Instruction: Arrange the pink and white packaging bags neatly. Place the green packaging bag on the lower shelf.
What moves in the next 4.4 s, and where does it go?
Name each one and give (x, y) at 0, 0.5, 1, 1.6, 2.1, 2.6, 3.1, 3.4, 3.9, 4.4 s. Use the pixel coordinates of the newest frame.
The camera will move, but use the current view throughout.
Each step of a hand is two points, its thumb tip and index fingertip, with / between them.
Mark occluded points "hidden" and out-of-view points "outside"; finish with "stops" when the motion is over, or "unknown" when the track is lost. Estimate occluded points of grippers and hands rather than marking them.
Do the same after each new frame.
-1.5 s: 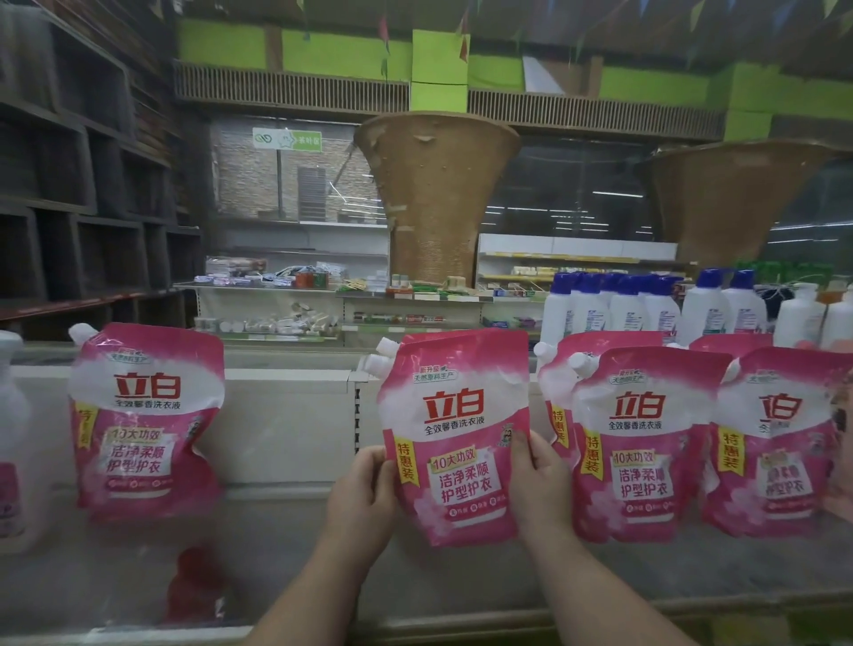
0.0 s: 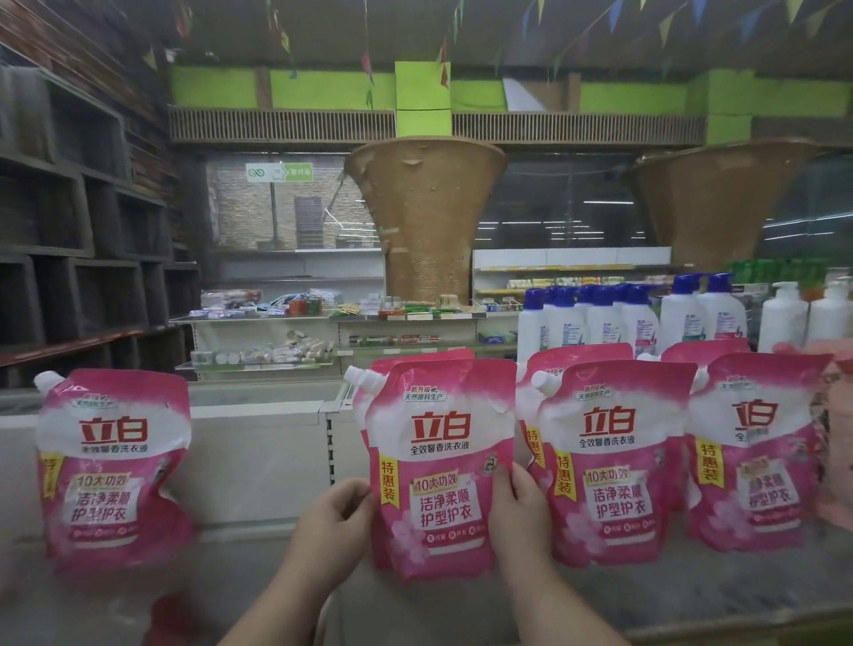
left hand: (376, 491)/(386, 508) (379, 485)/(392, 499) (376, 489)/(390, 507) (371, 495)/(385, 514) (361, 498)/(376, 514) (362, 494)/(380, 508) (359, 501)/(369, 518) (366, 508)/(368, 507) (417, 587)/(407, 559) outside
right hand: (500, 464)/(477, 483) (500, 462)/(477, 478) (497, 467)/(474, 478) (498, 464)/(475, 471) (496, 465)/(475, 474) (490, 467)/(471, 470) (491, 471)/(469, 480) (491, 473)/(484, 469) (536, 536)/(542, 504) outside

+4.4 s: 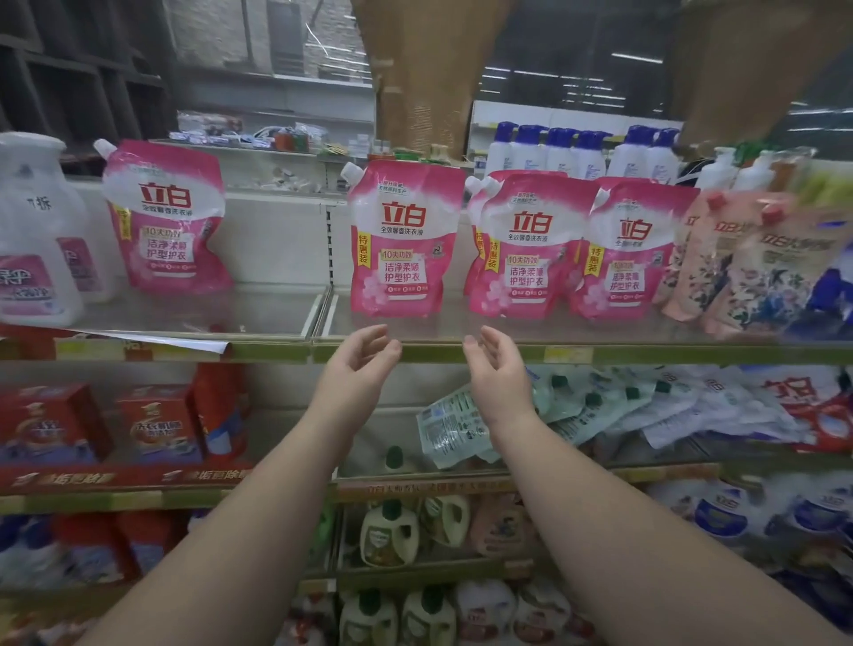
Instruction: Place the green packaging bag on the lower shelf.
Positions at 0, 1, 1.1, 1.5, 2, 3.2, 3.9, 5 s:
green spouted detergent pouch: (464, 422) (464, 422) (464, 422) (464, 422) (464, 422) (476, 421) (461, 410) (427, 406)
left hand: (394, 341)/(387, 324) (427, 422)/(418, 410) (428, 425)/(419, 413) (433, 438)/(424, 422) (445, 456)/(432, 429) (462, 454)/(454, 417) (460, 458)/(449, 423) (440, 452)/(423, 426)
right hand: (469, 336)/(482, 325) (464, 424)/(470, 413) (460, 426)/(465, 414) (447, 436)/(456, 420) (450, 453)/(457, 441) (457, 452)/(458, 454) (472, 436)/(473, 431) (434, 419)/(440, 415)

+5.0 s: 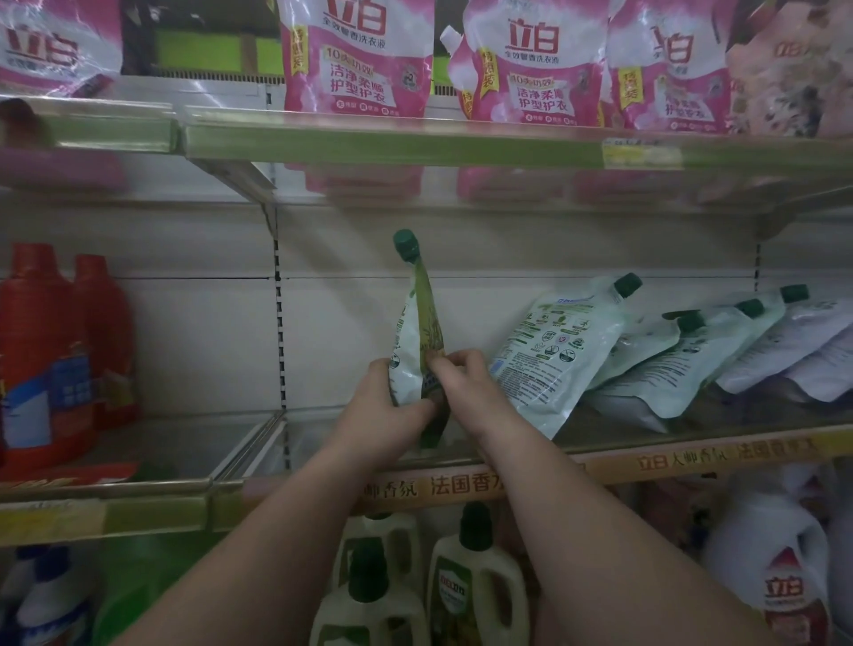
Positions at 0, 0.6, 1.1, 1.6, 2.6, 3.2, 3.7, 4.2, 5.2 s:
green spouted detergent pouch: (417, 342) (410, 347) (401, 345) (395, 345) (382, 344) (379, 341) (375, 341) (357, 339) (341, 334)
left hand: (447, 400)/(413, 368) (408, 419)/(404, 379) (369, 422)/(379, 376) (357, 416)/(367, 384) (343, 401)/(364, 384) (335, 395)/(333, 396) (326, 390)/(322, 396) (318, 384)/(306, 391) (299, 381)/(288, 384)
right hand: (431, 349)/(442, 361) (425, 352)/(445, 349) (425, 347)/(436, 360) (425, 356)/(415, 373) (415, 350)/(422, 369) (410, 365)/(428, 366) (399, 373)/(420, 370) (373, 369)/(393, 375) (361, 369)/(382, 360)

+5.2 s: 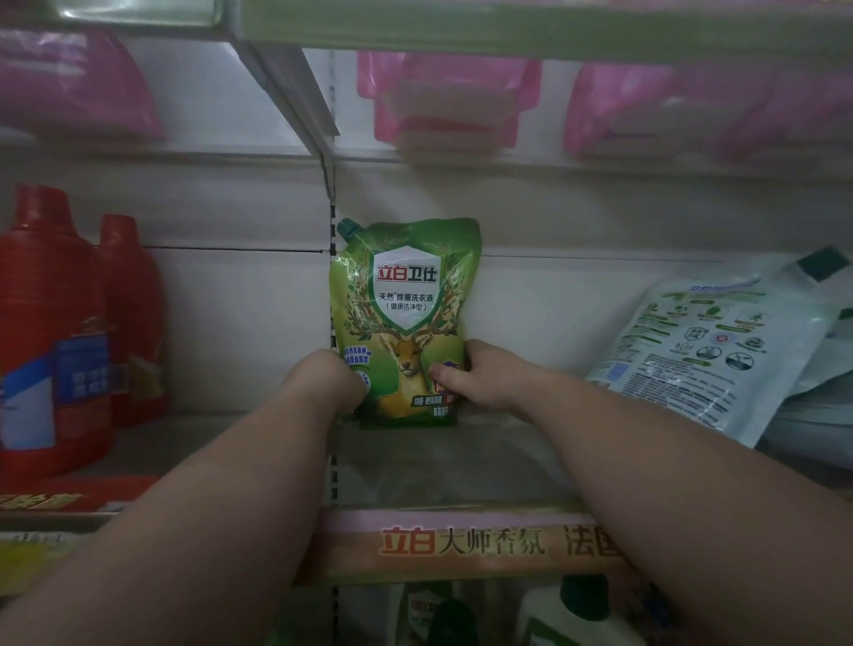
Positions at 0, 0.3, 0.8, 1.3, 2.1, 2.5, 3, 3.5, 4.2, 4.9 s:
green spouted detergent pouch: (710, 353) (710, 353) (710, 353) (710, 353) (710, 353) (710, 353) (710, 353) (710, 353) (719, 340) (651, 339)
left hand: (354, 377)/(339, 380) (358, 379)/(338, 377) (341, 382)/(334, 382) (342, 387)/(334, 389) (351, 357)/(347, 366) (465, 355)/(453, 346) (653, 365)/(621, 349) (750, 370)/(658, 325) (798, 399)/(687, 342) (685, 372)/(610, 326)
right hand: (430, 366)/(451, 356) (431, 366)/(451, 355) (427, 365)/(448, 357) (429, 364)/(460, 379) (430, 357)/(461, 351) (471, 332)/(500, 326) (599, 315)/(605, 311) (673, 305)/(673, 293) (799, 268)/(795, 291) (746, 288)/(731, 322)

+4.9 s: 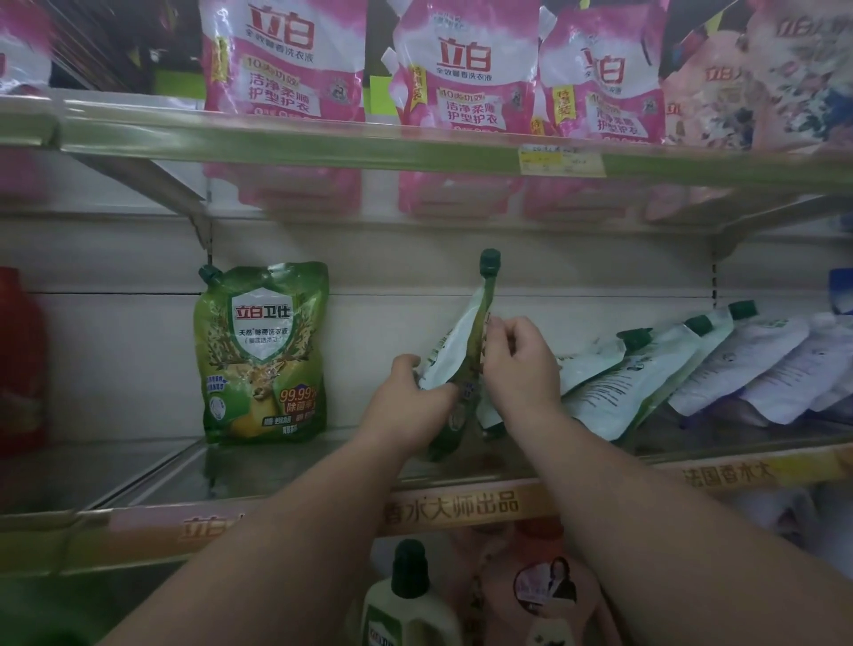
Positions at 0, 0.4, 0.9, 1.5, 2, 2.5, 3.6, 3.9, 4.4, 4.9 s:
green spouted detergent pouch: (460, 360) (437, 361) (400, 353) (396, 353) (396, 353) (388, 349) (356, 348) stops
left hand: (457, 383)/(420, 351) (430, 384)/(405, 360) (381, 378)/(377, 363) (356, 381)/(354, 375) (424, 358)/(369, 362) (408, 357)/(377, 368) (342, 385)/(335, 383) (334, 385)/(328, 378) (328, 382)/(322, 375) (327, 376)/(320, 381)
right hand: (496, 319)/(489, 344) (454, 334)/(455, 356) (418, 354)/(420, 351) (403, 353)/(405, 344) (406, 353)/(388, 361) (405, 365)/(398, 364) (367, 390)/(385, 368) (357, 397)/(377, 368) (354, 394)/(365, 363) (358, 388)/(372, 367)

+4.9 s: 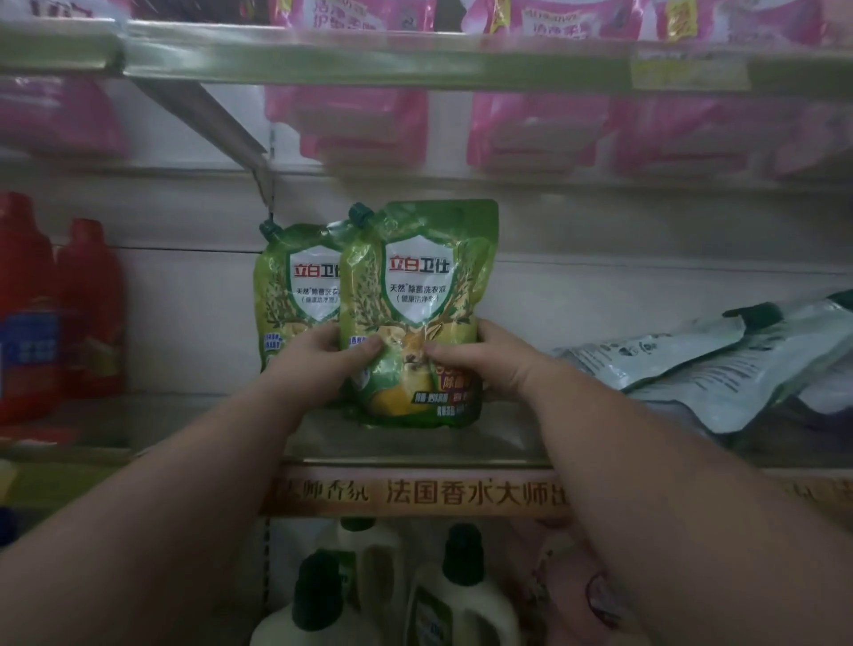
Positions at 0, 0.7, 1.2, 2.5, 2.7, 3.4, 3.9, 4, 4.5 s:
green spouted detergent pouch: (414, 314) (415, 314) (416, 317) (312, 318) (303, 317) (303, 315) (298, 316) (283, 315) (274, 314)
left hand: (383, 338)/(376, 345) (373, 310)/(365, 315) (378, 315)/(362, 313) (260, 312)/(261, 310) (247, 312)/(253, 309) (250, 313)/(254, 313) (239, 292)/(211, 278) (244, 277)/(219, 257) (491, 287)/(458, 244)
right hand: (416, 353)/(431, 335) (438, 331)/(458, 336) (444, 322)/(461, 327) (338, 321)/(358, 327) (326, 321)/(353, 326) (330, 322)/(360, 329) (348, 310)/(377, 328) (371, 302)/(395, 327) (513, 274)/(530, 301)

